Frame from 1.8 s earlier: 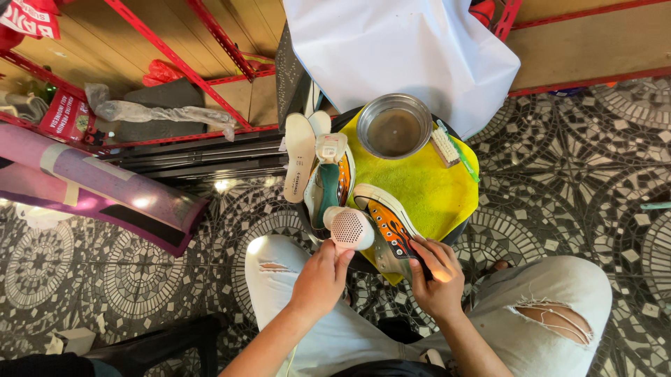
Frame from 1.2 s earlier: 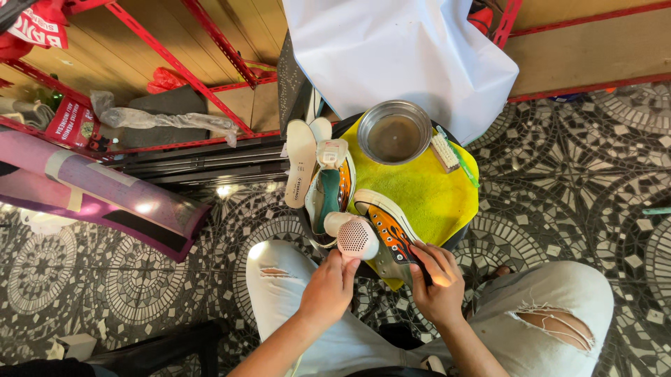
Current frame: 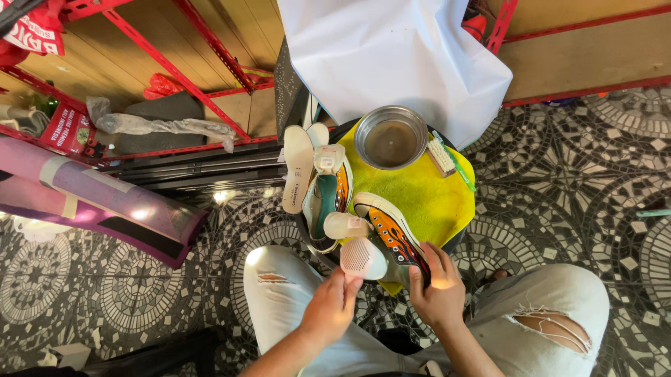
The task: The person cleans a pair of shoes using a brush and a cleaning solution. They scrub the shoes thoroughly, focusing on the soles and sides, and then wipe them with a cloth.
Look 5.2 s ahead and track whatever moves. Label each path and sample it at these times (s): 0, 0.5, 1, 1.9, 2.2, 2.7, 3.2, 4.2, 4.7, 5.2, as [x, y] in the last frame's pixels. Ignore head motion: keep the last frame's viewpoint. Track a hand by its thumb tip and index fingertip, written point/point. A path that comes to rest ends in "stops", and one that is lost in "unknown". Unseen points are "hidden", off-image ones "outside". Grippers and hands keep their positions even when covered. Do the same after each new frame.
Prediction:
white and pink hair dryer: [361, 259] [374, 270] [388, 299] [391, 296] [388, 302] [380, 304] [384, 295] [376, 288] [377, 284] [375, 281]
black sneaker with orange flames: [394, 239] [390, 249] [388, 273] [399, 278] [398, 289] [397, 297] [401, 294] [400, 289] stops
left hand: [357, 279]/[352, 274] [359, 291]/[352, 279] [355, 313]/[357, 301] [363, 309]/[361, 294] [364, 312]/[358, 294] [349, 307]/[350, 298] [363, 311]/[355, 301] [353, 303]/[349, 298] [355, 300]/[350, 295] [356, 298]/[349, 291]
right hand: [413, 268]/[422, 244] [423, 269]/[420, 259] [425, 282]/[420, 277] [405, 325]/[430, 285] [410, 341]/[439, 301] [407, 347]/[427, 301] [408, 344]/[437, 305] [408, 336]/[430, 294] [409, 332]/[433, 293] [410, 330]/[433, 292]

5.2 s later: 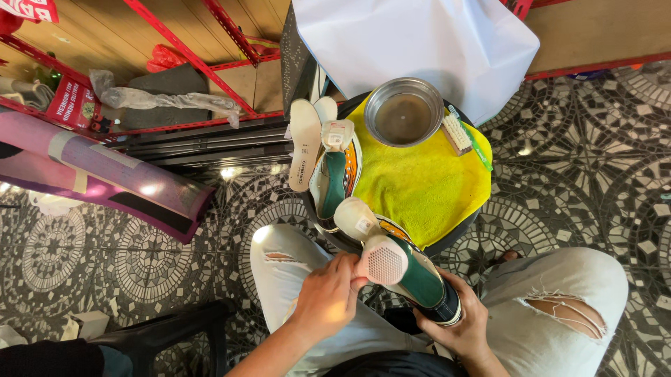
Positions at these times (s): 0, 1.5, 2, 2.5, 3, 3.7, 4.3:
white and pink hair dryer: [383, 262] [353, 226] [354, 224] [358, 230] [363, 233] [384, 255] [365, 234]
left hand: [363, 279]/[356, 271] [338, 249]/[340, 249] [339, 248]/[340, 252] [343, 251]/[347, 252] [350, 251]/[349, 254] [365, 272]/[364, 269] [352, 253]/[349, 253]

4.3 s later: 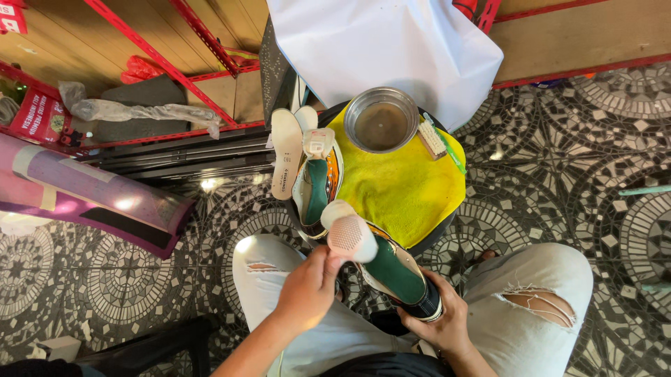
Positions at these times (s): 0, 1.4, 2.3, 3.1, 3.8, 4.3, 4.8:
white and pink hair dryer: [350, 239] [384, 267] [377, 261] [361, 235] [387, 263] [381, 261] [378, 262]
left hand: [338, 258]/[335, 258] [363, 282]/[368, 274] [354, 277]/[360, 271] [347, 254]/[346, 250] [366, 276]/[368, 268] [359, 277]/[361, 268] [356, 278]/[360, 270]

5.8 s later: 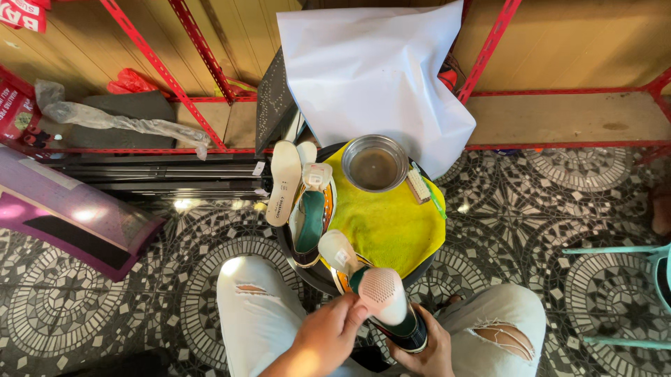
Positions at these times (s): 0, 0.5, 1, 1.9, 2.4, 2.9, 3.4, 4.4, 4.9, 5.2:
white and pink hair dryer: [382, 294] [383, 297] [380, 293] [359, 270] [358, 270] [369, 269] [370, 265] [361, 263] [378, 272] [379, 273]
left hand: [362, 307]/[359, 306] [361, 307]/[363, 306] [358, 304]/[358, 308] [341, 285]/[345, 298] [342, 286]/[343, 297] [351, 284]/[353, 291] [353, 279]/[354, 285] [347, 282]/[345, 285] [360, 286]/[359, 287] [364, 287]/[361, 289]
right hand: [390, 343]/[414, 306] [388, 344]/[414, 306] [388, 342]/[412, 307] [396, 333]/[412, 293] stops

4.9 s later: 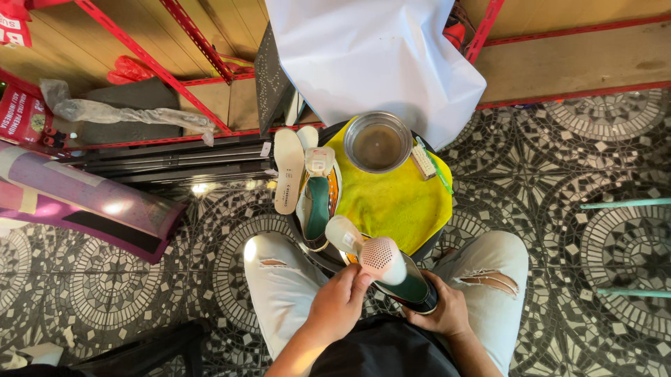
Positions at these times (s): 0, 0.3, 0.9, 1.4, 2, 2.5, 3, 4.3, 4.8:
white and pink hair dryer: [382, 260] [383, 260] [389, 267] [387, 261] [399, 268] [385, 259] [387, 262] [372, 249] [375, 250]
left hand: [365, 275]/[365, 273] [369, 275]/[367, 274] [371, 279]/[371, 278] [371, 276]/[367, 279] [380, 278]/[375, 283] [367, 272]/[364, 275] [369, 274]/[370, 275] [359, 266]/[354, 269] [362, 269]/[359, 271]

